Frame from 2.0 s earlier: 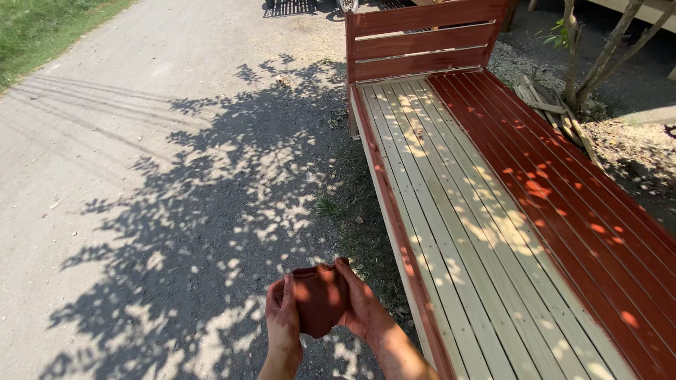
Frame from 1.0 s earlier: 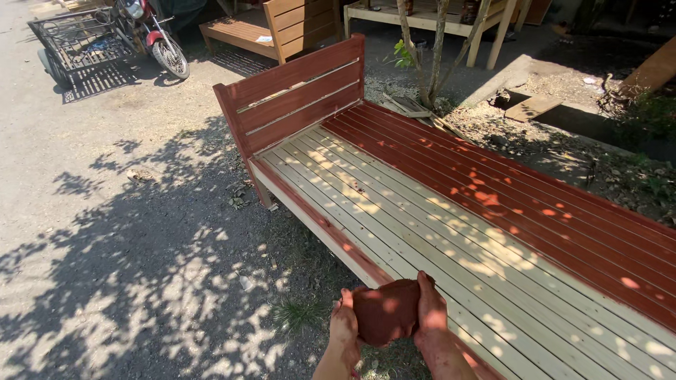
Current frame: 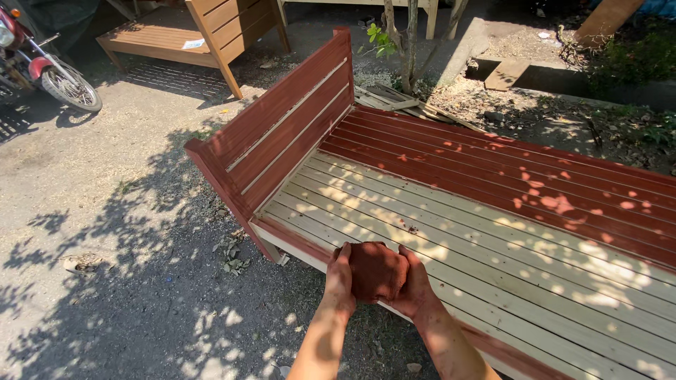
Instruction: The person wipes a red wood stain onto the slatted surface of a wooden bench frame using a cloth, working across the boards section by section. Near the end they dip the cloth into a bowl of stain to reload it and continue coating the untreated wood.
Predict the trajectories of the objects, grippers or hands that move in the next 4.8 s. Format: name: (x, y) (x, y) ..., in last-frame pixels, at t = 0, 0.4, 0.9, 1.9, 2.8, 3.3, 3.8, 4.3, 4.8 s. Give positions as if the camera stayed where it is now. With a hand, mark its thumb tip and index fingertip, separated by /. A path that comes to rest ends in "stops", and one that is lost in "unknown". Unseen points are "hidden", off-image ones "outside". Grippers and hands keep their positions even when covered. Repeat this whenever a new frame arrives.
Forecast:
red-stained cloth: (376, 271) (381, 260) (338, 214) (367, 200) (369, 217) (374, 213) (418, 239) (528, 314) (533, 335)
left hand: (345, 247)/(353, 250) (335, 253)/(335, 250) (313, 203)/(323, 207) (356, 175)/(370, 187) (368, 192)/(376, 204) (369, 191)/(378, 203) (416, 210)/(423, 221) (512, 243)/(511, 248) (546, 243)/(532, 245)
right hand: (403, 247)/(377, 249) (411, 245)/(395, 243) (358, 190)/(352, 193) (389, 184)/(381, 185) (388, 210)/(388, 214) (397, 212)/(398, 215) (435, 242)/(440, 245) (557, 331)/(550, 333) (565, 355)/(558, 358)

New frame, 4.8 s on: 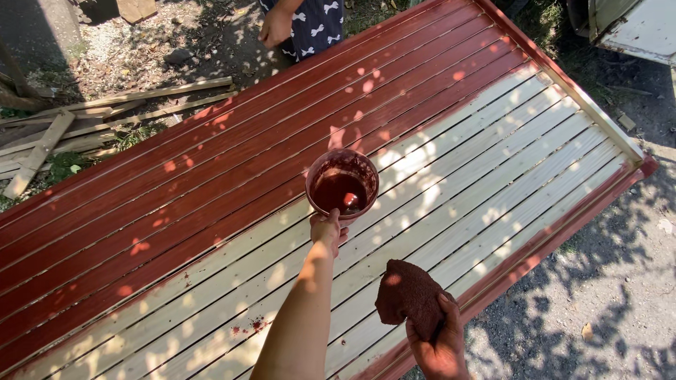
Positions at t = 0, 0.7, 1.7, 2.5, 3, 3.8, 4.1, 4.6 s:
red-stained cloth: (410, 297) (384, 260) (304, 311) hidden hidden (317, 320) stops
small plastic stain bucket: (342, 186) (317, 251) (285, 302) (284, 305) (289, 305) stops
left hand: (340, 198)/(330, 204) (291, 260)/(292, 263) (259, 292)/(259, 286) (255, 300)/(255, 295) stops
right hand: (443, 295)/(436, 292) (407, 255)/(397, 244) (294, 311)/(277, 300) (290, 316)/(285, 307) (294, 313)/(292, 303) (301, 316)/(297, 308) (296, 317)/(292, 302) (283, 314)/(285, 302)

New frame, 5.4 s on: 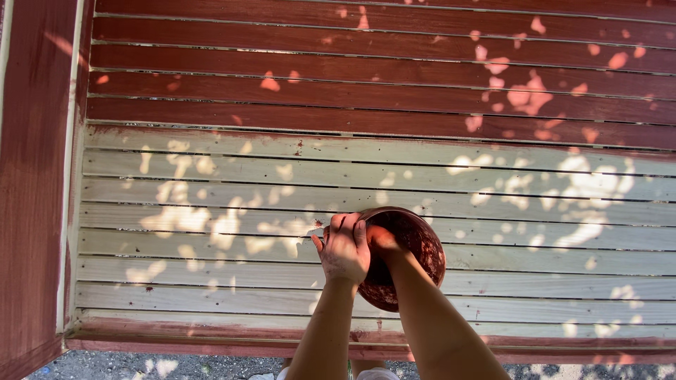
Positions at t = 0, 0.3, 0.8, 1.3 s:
red-stained cloth: (379, 268) (378, 264) (396, 251) (413, 242)
left hand: (360, 223)/(358, 217) (362, 221)/(362, 216) (365, 212)/(354, 194) (382, 211)/(386, 210)
right hand: (357, 244)/(360, 235) (353, 243)/(356, 235) (388, 230)/(389, 220) (447, 229)/(435, 236)

